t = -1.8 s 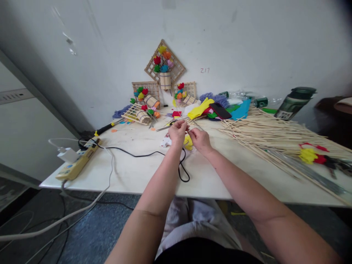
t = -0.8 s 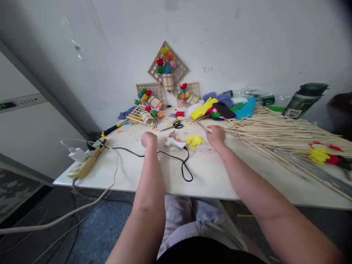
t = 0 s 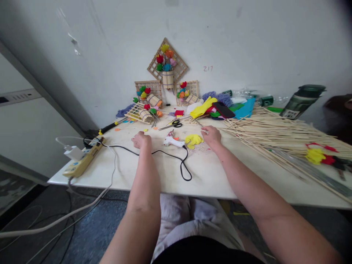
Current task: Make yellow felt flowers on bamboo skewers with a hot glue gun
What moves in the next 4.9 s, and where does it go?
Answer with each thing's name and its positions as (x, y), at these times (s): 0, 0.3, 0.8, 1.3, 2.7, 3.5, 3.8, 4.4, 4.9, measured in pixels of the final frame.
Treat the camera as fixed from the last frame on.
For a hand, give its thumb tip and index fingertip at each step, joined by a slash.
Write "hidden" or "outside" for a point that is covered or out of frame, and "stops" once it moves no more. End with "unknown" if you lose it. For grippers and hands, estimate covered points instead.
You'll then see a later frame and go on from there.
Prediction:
yellow felt flower head: (192, 139) (192, 139) (192, 139) (193, 134) (188, 126) (188, 126) (187, 125) (191, 119) (197, 129)
short bamboo skewer: (201, 125) (201, 125) (201, 125) (201, 125) (201, 125) (201, 125) (203, 125) (197, 127) (200, 140)
left hand: (146, 137)/(144, 133) (156, 129)/(156, 126) (174, 127)/(174, 125) (182, 129)/(182, 127) (188, 127)/(188, 130) (189, 128)/(189, 130) (189, 127)/(188, 129) (195, 121)/(192, 123) (198, 131)/(197, 134)
right hand: (203, 132)/(201, 130) (198, 140)/(192, 139) (196, 144)/(190, 144) (195, 133)/(194, 132) (208, 131)/(206, 132) unknown

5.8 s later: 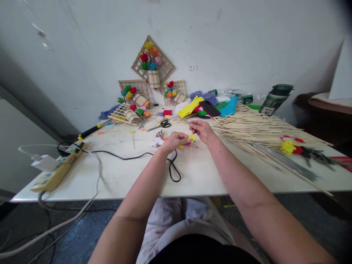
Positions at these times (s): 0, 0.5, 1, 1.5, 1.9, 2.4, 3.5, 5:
yellow felt flower head: (192, 138) (192, 137) (184, 128) (180, 126) (170, 122) (165, 122) (166, 122) (184, 127)
short bamboo skewer: (191, 146) (191, 145) (184, 136) hidden hidden hidden hidden hidden
left hand: (192, 140)/(192, 142) (192, 140)/(192, 142) (185, 131)/(184, 133) (181, 128)/(181, 129) (173, 124)/(172, 125) (167, 123)/(167, 124) (170, 125)/(168, 127) (188, 131)/(186, 132)
right hand: (190, 126)/(190, 124) (189, 125)/(192, 125) (187, 126)/(187, 129) (180, 136)/(181, 138) (180, 133)/(182, 134) (177, 141)/(178, 141) (177, 143)/(178, 143) (184, 124)/(185, 126)

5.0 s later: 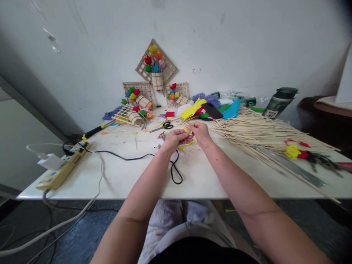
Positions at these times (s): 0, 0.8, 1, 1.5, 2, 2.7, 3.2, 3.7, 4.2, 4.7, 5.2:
white hot glue gun: (159, 143) (159, 143) (159, 143) (159, 143) (163, 144) (177, 128) (181, 121) (178, 123) stops
yellow felt flower head: (186, 129) (186, 127) (185, 127) (165, 118) (154, 116) (140, 118) (161, 122) (163, 122) stops
left hand: (190, 133)/(189, 134) (188, 134)/(187, 133) (188, 133)/(186, 132) (168, 124)/(166, 123) (159, 121)/(156, 121) (145, 120)/(143, 121) (164, 125)/(162, 126) (166, 126)/(164, 127) stops
right hand: (186, 125)/(188, 128) (186, 123)/(188, 127) (186, 122)/(188, 127) (181, 131)/(180, 132) (168, 147)/(165, 139) (183, 133)/(182, 126) (177, 131)/(182, 134) (178, 128)/(178, 133) (177, 128)/(180, 135) stops

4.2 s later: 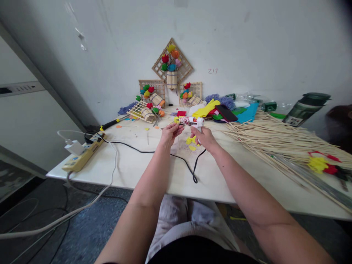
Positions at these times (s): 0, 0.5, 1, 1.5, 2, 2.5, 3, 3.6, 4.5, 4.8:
white hot glue gun: (193, 122) (193, 122) (193, 121) (192, 121) (192, 121) (192, 121) (192, 122) (196, 121) (180, 144) (187, 145)
yellow felt flower head: (177, 120) (177, 120) (177, 120) (177, 119) (177, 120) (176, 119) (175, 119) (170, 116) (175, 116) (172, 116)
left hand: (179, 124)/(178, 124) (180, 125)/(179, 125) (180, 124)/(179, 124) (180, 124)/(179, 124) (180, 124)/(179, 124) (180, 123)/(178, 124) (179, 123)/(178, 123) (173, 122)/(172, 121) (178, 122)/(177, 120) (175, 122)/(174, 119)
right hand: (191, 127)/(192, 134) (191, 127)/(193, 134) (191, 126)/(194, 133) (190, 127)/(193, 134) (190, 127)/(193, 133) (189, 127)/(192, 134) (189, 128)/(193, 135) (192, 126)/(194, 130) (178, 145)/(181, 141) (186, 139)/(186, 140)

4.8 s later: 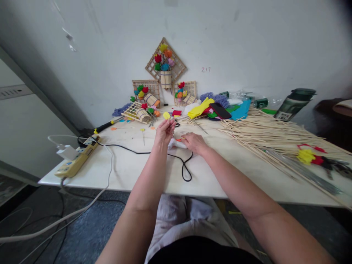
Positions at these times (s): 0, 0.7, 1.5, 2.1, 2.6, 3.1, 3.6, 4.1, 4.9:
yellow felt flower head: (166, 116) (176, 119) (177, 119) (176, 119) (177, 119) (182, 121) (191, 126) stops
short bamboo skewer: (201, 128) (201, 128) (201, 128) (198, 124) (187, 128) (189, 127) (198, 127) (198, 127) (195, 128)
left hand: (170, 121)/(169, 119) (179, 125)/(178, 124) (180, 125)/(179, 124) (179, 125)/(177, 124) (181, 125)/(178, 124) (184, 127)/(182, 126) (191, 133)/(189, 132) stops
right hand: (182, 138)/(181, 139) (201, 132)/(198, 132) (202, 133)/(199, 132) (200, 128)/(196, 125) (185, 134)/(185, 128) (191, 126)/(189, 125) (195, 121)/(194, 120) (195, 122)/(197, 122) (188, 128)/(189, 129)

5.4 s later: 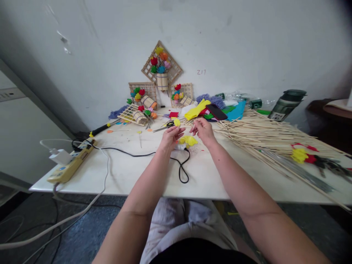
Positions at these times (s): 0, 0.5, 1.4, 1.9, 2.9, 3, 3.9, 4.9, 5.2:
right hand: (192, 120)/(194, 125) (182, 130)/(184, 134) (181, 132)/(181, 136) (179, 133)/(179, 135) (179, 133)/(178, 135) (179, 133)/(178, 136) (175, 135)/(175, 137) (179, 120)/(180, 123) (179, 122)/(182, 125)

